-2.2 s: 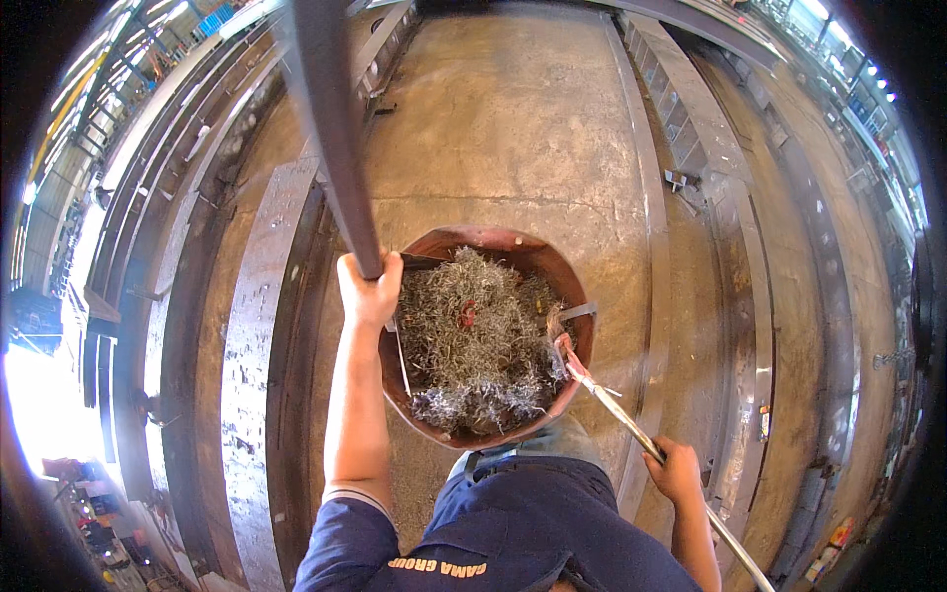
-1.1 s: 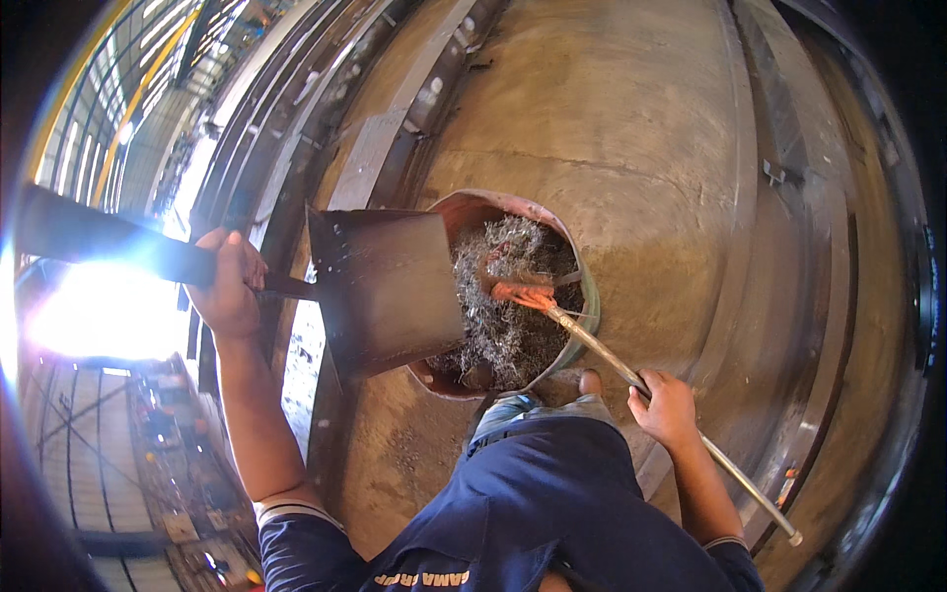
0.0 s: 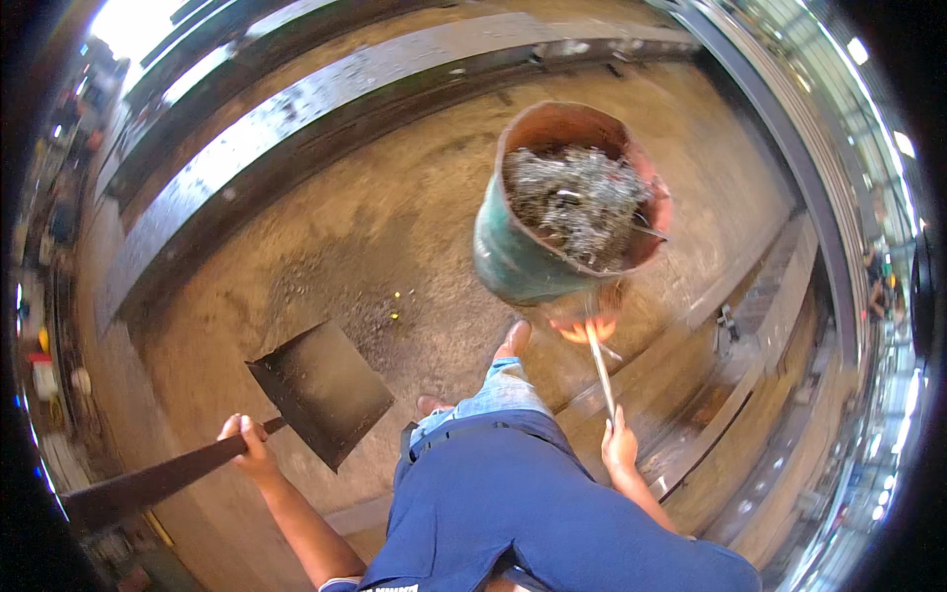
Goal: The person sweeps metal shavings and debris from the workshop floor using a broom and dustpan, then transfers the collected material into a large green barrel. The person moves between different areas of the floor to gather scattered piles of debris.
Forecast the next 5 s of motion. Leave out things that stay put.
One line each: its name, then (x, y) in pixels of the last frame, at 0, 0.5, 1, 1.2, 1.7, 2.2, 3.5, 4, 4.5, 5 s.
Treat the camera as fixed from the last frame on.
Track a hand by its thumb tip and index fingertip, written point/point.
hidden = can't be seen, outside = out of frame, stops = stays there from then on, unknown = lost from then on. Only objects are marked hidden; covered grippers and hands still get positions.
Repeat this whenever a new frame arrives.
broom with orange head and metal handle: (598, 358) (494, 329) (402, 302) (370, 293) (283, 269) (273, 280) (324, 301) (256, 351) (306, 317) (282, 296)
long-handled metal dustpan: (314, 400) (307, 506) (326, 454) (315, 430) (278, 421) (291, 429) (287, 420) stops
pile of metal chips and debris: (370, 314) (370, 314) (370, 314) (370, 314) (370, 314) (370, 314) (315, 296) (307, 301) (346, 318) (378, 315)
left hand: (246, 423)/(252, 431) (264, 522)/(271, 531) (284, 497)/(291, 502) (280, 476)/(285, 480) (254, 467)/(254, 464) (260, 478)/(271, 484) (353, 333)/(332, 324) (256, 347)/(249, 351) (338, 336)/(323, 330) (302, 308)/(291, 306)
right hand: (609, 426)/(620, 409) (595, 423)/(600, 420) (465, 329)/(473, 319) (433, 313)/(439, 303) (328, 286)/(331, 277) (299, 306)/(303, 293) (345, 365)/(359, 367) (261, 352)/(264, 353) (326, 360)/(339, 360) (302, 342)/(311, 340)

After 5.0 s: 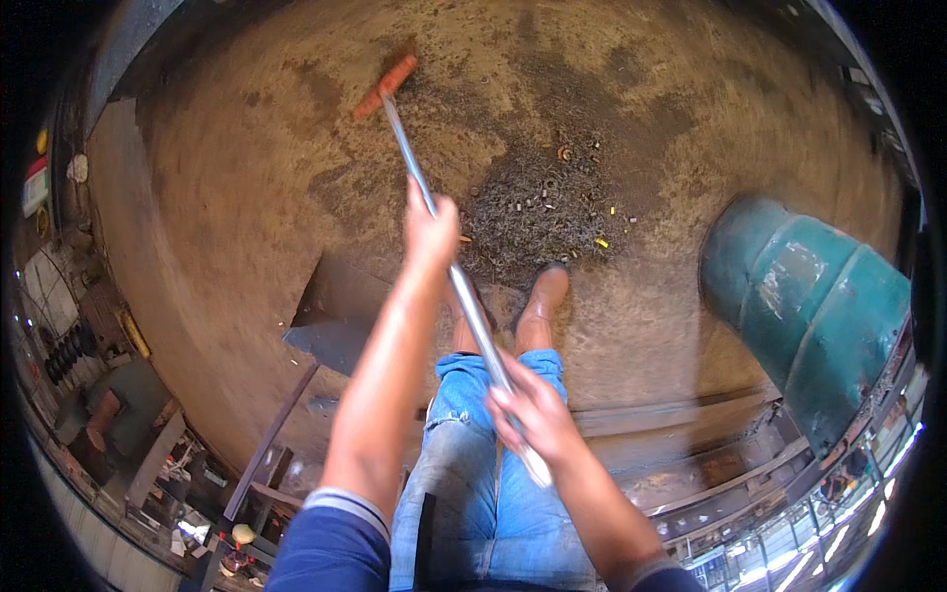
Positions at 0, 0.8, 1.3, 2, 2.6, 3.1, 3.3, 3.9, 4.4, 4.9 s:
broom with orange head and metal handle: (417, 178) (548, 182) (589, 186) (638, 349) (612, 317) (626, 298) (621, 287) (664, 190) (660, 225) (650, 247)
pile of metal chips and debris: (536, 215) (536, 215) (551, 207) (585, 218) (588, 229) (606, 221) (624, 221) (596, 201) (555, 204) (524, 213)
left hand: (448, 202)/(417, 178) (554, 239)/(525, 197) (565, 224)/(558, 188) (582, 436)/(595, 388) (541, 456)/(546, 479) (560, 376)/(575, 394) (583, 500)/(593, 489) (634, 290)/(656, 253) (510, 479)/(549, 494) (565, 329)/(607, 358)
right hand: (496, 394)/(493, 353) (572, 442)/(562, 408) (574, 388)/(565, 380) (596, 376)/(606, 357) (586, 301)/(594, 298) (629, 269)/(624, 264) (583, 272)/(583, 272) (667, 147)/(670, 148) (624, 263)/(622, 256) (652, 215)/(641, 222)

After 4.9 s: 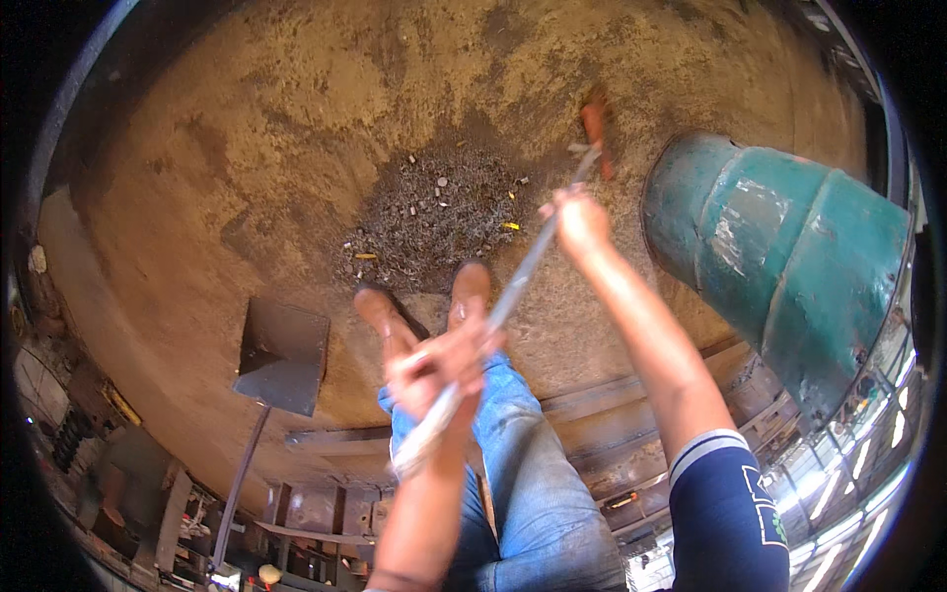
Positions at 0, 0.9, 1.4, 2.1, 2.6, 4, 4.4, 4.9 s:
broom with orange head and metal handle: (545, 237) (444, 444) (412, 475) (348, 467) (310, 459) (535, 408) (557, 404) (555, 390)
long-handled metal dustpan: (280, 361) (280, 361) (280, 361) (280, 361) (280, 361) (278, 367) (296, 339) (318, 312)
left hand: (413, 369)/(471, 395) outside outside outside outside (210, 533)/(221, 538) (215, 537)/(221, 539) (208, 515)/(217, 519)
right hand: (560, 193)/(552, 203) (445, 374)/(447, 370) (420, 388)/(428, 383) (377, 417)/(372, 415) (341, 401)/(340, 399) (535, 405)/(528, 408) (558, 412)/(557, 409) (554, 413)/(561, 397)

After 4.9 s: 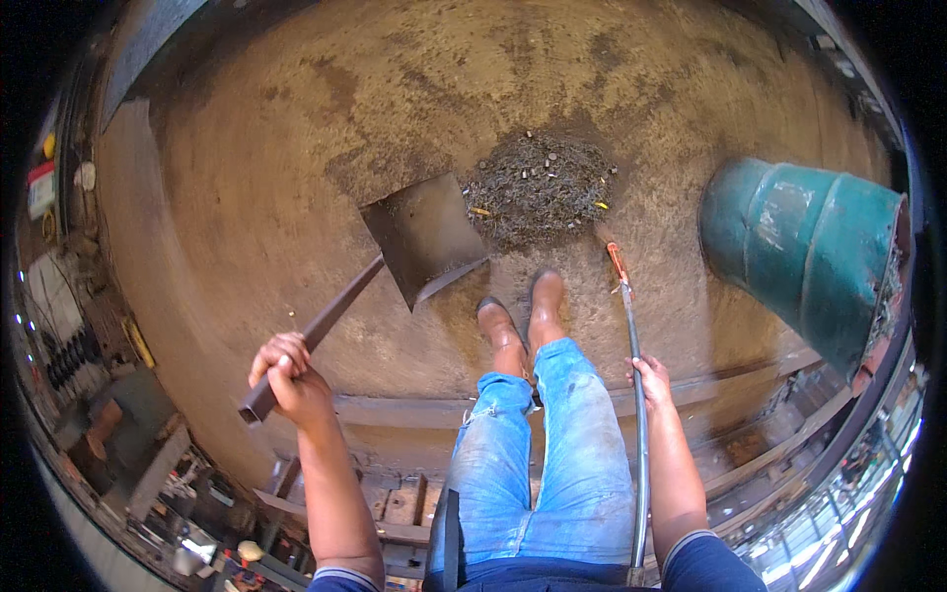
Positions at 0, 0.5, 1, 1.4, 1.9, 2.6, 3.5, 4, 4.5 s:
broom with orange head and metal handle: (633, 340) (643, 330) (658, 332) (668, 311) (695, 182) (652, 160) (588, 206) (646, 225) (689, 188)
long-handled metal dustpan: (422, 243) (415, 244) (465, 213) (480, 206) (488, 202) (483, 198) (483, 193) (487, 201) (492, 207)
pile of metal chips and debris: (539, 189) (539, 189) (539, 189) (539, 189) (539, 189) (539, 189) (524, 173) (525, 135) (517, 127)
left hand: (284, 360)/(289, 372) (284, 374)/(293, 375) (357, 297)/(375, 287) (452, 286)/(458, 287) (466, 256)/(460, 280) (493, 255)/(481, 279) (527, 243)/(508, 262) (505, 265)/(489, 280) (484, 252)/(487, 270)
right hand: (633, 359)/(636, 352) (647, 355)/(648, 350) (658, 359)/(659, 358) (676, 339)/(677, 337) (717, 196)/(717, 204) (677, 174)/(677, 167) (624, 222)/(625, 219) (678, 254)/(684, 254) (729, 218)/(732, 214)

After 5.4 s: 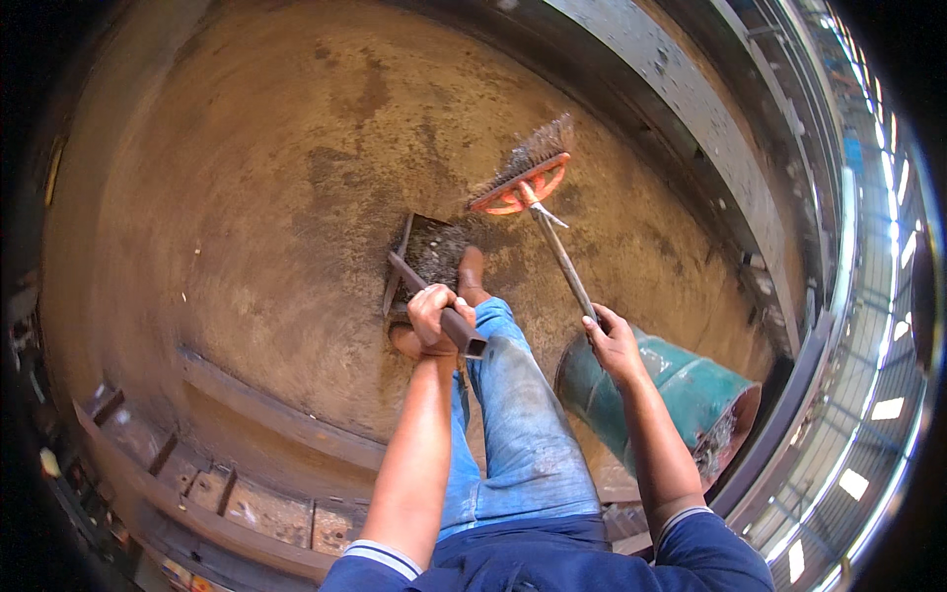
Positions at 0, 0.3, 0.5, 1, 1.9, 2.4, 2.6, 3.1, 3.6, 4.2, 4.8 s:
broom with orange head and metal handle: (556, 252) (563, 287) (573, 295) (581, 318) (525, 489) (478, 526) (471, 551) (460, 559) (454, 544) outside outside
long-handled metal dustpan: (419, 266) (439, 257) (444, 264) (446, 258) (724, 494) (796, 561) (781, 558) (759, 528) (765, 528) (702, 503) (685, 510)
pile of metal chips and debris: (436, 255) (444, 255) (452, 269) (450, 265) (656, 416) (783, 501) (770, 529) (756, 558) (773, 589) (773, 589) hidden
left hand: (462, 297)/(450, 307) (439, 289)/(429, 300) (418, 277)/(408, 292) (394, 258)/(390, 271) unknown
right hand: (585, 321)/(586, 312) (584, 351)/(588, 339) (588, 352)/(591, 342) (604, 363)/(605, 356) (515, 517)/(514, 516) (463, 550)/(463, 546) (453, 573)/(452, 569) (437, 571)/(430, 569) (436, 549)/(421, 548) outside outside

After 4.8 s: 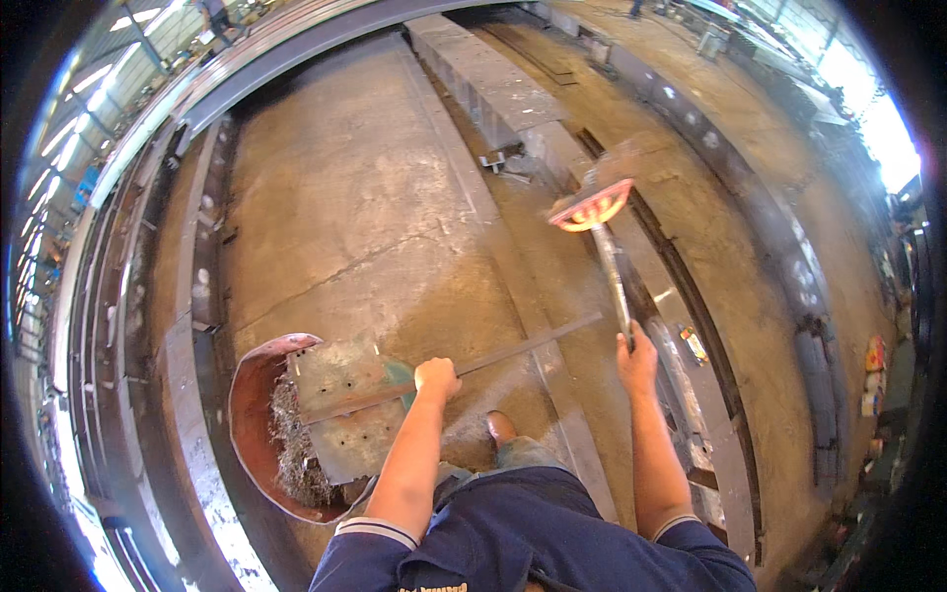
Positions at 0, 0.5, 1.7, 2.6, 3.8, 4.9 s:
broom with orange head and metal handle: (610, 266) (530, 320) outside (425, 552) (437, 553) (467, 571)
long-handled metal dustpan: (352, 408) (357, 427) outside outside (519, 574) (524, 572)
left hand: (455, 380)/(447, 375) (463, 411)/(461, 410) outside outside (564, 577)/(564, 575) (570, 571)/(568, 572)
right hand: (624, 336)/(636, 322) (566, 366)/(572, 354) outside (436, 543)/(427, 540) (438, 546)/(431, 545) (467, 552)/(461, 562)

